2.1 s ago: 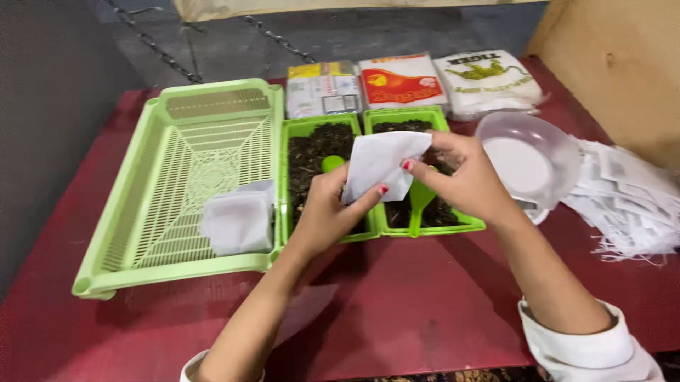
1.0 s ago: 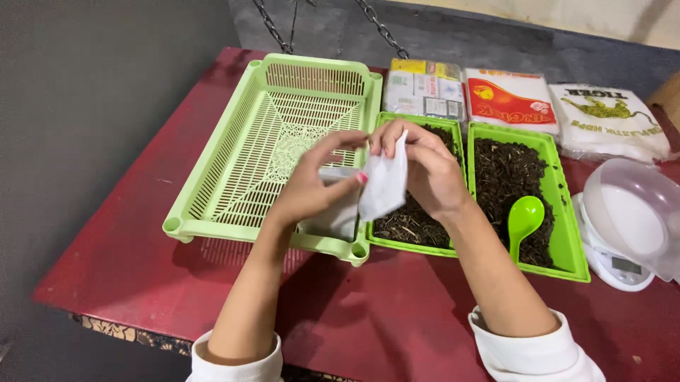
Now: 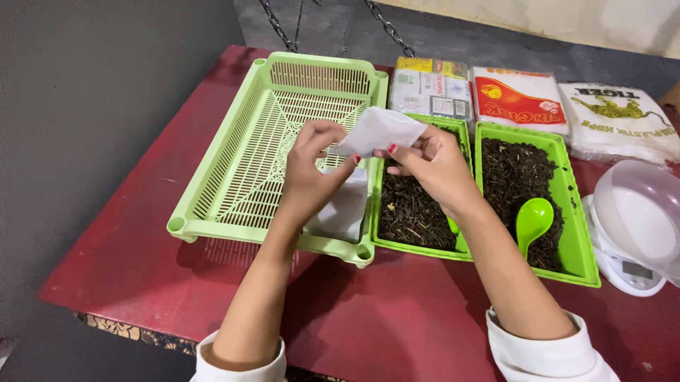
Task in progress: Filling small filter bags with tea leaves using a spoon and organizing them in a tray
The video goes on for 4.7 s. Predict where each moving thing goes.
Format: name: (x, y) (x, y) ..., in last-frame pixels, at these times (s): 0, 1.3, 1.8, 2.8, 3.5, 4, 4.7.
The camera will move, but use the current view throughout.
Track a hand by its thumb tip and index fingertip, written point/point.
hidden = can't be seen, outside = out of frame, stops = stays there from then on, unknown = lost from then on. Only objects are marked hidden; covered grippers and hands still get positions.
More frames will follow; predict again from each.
white filter bag: (378, 132) (344, 168) hidden hidden hidden hidden hidden
stack of filled white filter bags: (342, 207) (342, 207) (337, 201) (339, 193) (321, 198) (317, 200) (323, 197)
left hand: (358, 158)/(350, 142) (332, 178)/(325, 155) (329, 179)/(336, 163) (326, 181)/(345, 169) (298, 189)/(321, 177) (295, 198)/(325, 183) (296, 190)/(321, 177)
right hand: (385, 149)/(386, 131) (372, 196)/(352, 152) (353, 204)/(350, 174) (360, 187)/(355, 144) (372, 193)/(350, 169) (367, 194)/(352, 184) (367, 196)/(357, 200)

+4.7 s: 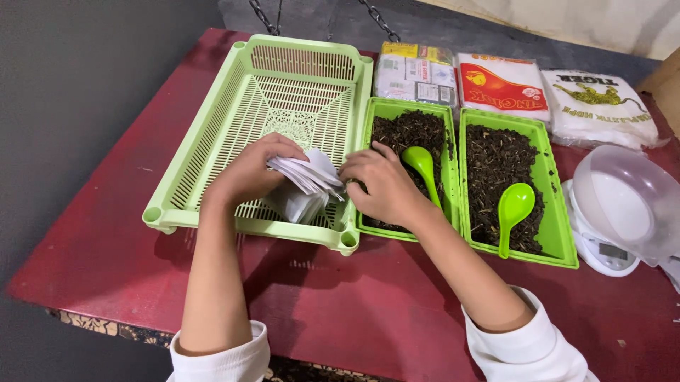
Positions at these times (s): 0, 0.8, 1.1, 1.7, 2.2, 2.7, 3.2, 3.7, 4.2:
stack of filled white filter bags: (307, 185) (310, 189) (310, 188) (319, 176) (320, 193) (317, 188) (319, 187) (317, 186) (329, 182)
left hand: (279, 178)/(305, 164) (298, 177)/(312, 169) (300, 173)/(313, 163) (305, 171)/(323, 159) (319, 189)/(325, 157) (305, 196)/(307, 144) (310, 221)/(308, 136) (319, 205)/(304, 124) (351, 135)/(349, 126)
right hand: (352, 183)/(342, 188) (344, 200)/(327, 170) (351, 189)/(332, 164) (374, 166)/(348, 137) (372, 165)/(345, 140) (326, 227)/(325, 130) (329, 231)/(325, 126) (330, 228)/(318, 133) (451, 162)/(462, 117)

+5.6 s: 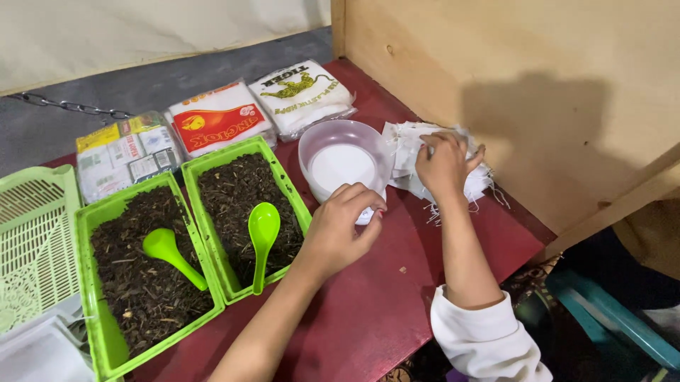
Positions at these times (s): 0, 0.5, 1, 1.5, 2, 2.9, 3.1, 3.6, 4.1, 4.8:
white drawstring filter bag: hidden (395, 137) (315, 176) (193, 240) (152, 224) (176, 235) (181, 238) (182, 239) (180, 246) (191, 227)
left hand: (379, 215)/(382, 212) (367, 203)/(346, 165) (319, 177)/(314, 168) (192, 243)/(194, 227) (143, 246)/(106, 216) (136, 244)/(148, 233) (146, 244)/(163, 241) (166, 251)/(158, 231) (146, 244)/(152, 242) (189, 259)/(185, 244)
right hand: (423, 152)/(420, 141) (412, 126)/(402, 122) (325, 161)/(316, 155) (215, 217)/(190, 182) (198, 218)/(195, 213) (207, 245)/(200, 236) (201, 245)/(203, 239) (203, 246)/(201, 240) (204, 248)/(197, 244) (203, 238)/(205, 230)

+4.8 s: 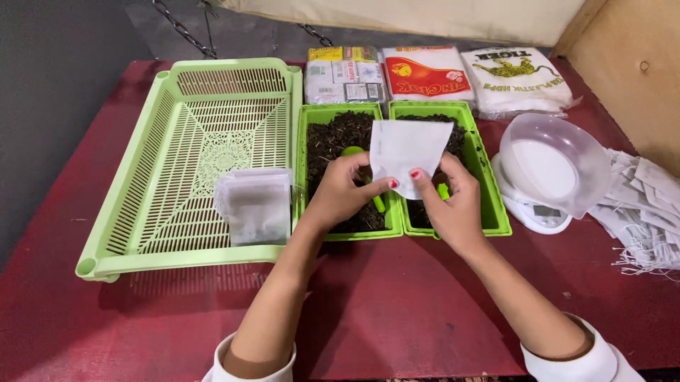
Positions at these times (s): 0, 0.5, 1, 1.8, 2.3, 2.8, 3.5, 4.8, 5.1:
white drawstring filter bag: (407, 156) (403, 148) (414, 137) (417, 145) (407, 153) (417, 150) (438, 128) (372, 159) (376, 163)
green plastic spoon: (443, 191) (443, 191) (443, 191) (443, 191) (443, 191) (443, 191) (443, 191) (451, 196) (474, 148)
left hand: (394, 182)/(390, 168) (398, 180)/(375, 159) (392, 187)/(379, 119) (390, 175)/(387, 125) (400, 183)/(404, 165) (400, 180)/(405, 166) (391, 175)/(385, 132) (378, 165)/(368, 134) (380, 168)/(383, 159)
right hand: (413, 170)/(416, 164) (385, 200)/(434, 137) (412, 179)/(416, 162) (416, 179)/(426, 177) (421, 172)/(418, 168) (422, 170)/(423, 163) (452, 164)/(447, 124) (451, 208)/(432, 196) (487, 145)/(496, 142)

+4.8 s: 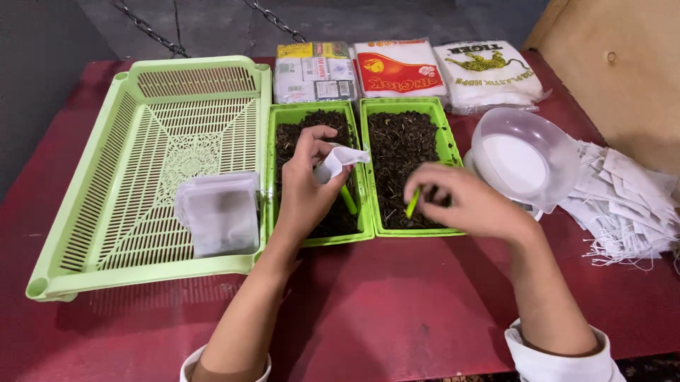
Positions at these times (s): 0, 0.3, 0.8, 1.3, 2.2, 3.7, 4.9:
white drawstring filter bag: (339, 161) (343, 165) (345, 165) (354, 173) (368, 183) stops
green plastic spoon: (416, 197) (437, 148) (421, 156) (405, 162) (401, 186) (446, 129) (442, 138)
left hand: (346, 167)/(333, 136) (348, 170)/(350, 161) (352, 172)/(348, 161) (359, 177)/(353, 143) (382, 204)/(375, 146) (370, 204)/(373, 145) (370, 204)/(376, 145)
right hand: (421, 208)/(403, 197) (454, 144)/(461, 141) (458, 179)/(470, 182) (443, 184)/(453, 183) (418, 182)/(427, 183) (459, 135)/(444, 137) (477, 126)/(455, 142)

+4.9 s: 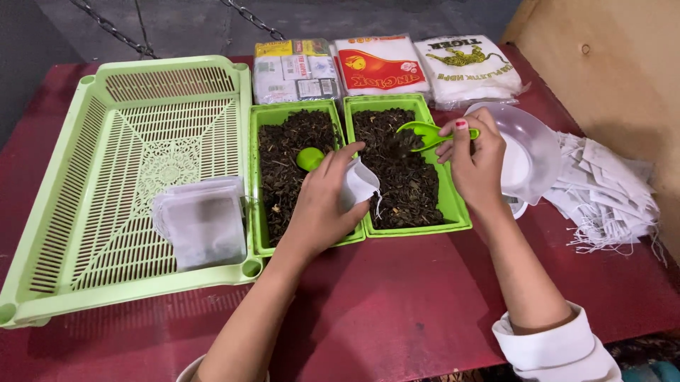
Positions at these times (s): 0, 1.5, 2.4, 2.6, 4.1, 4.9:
green plastic spoon: (431, 134) (412, 149) (423, 133) (421, 139) (430, 141) (424, 143)
right hand: (465, 120)/(443, 136) (427, 142)/(421, 153) (449, 125)/(432, 140) (453, 124)/(434, 141) (463, 121)/(444, 141) (458, 123)/(440, 142)

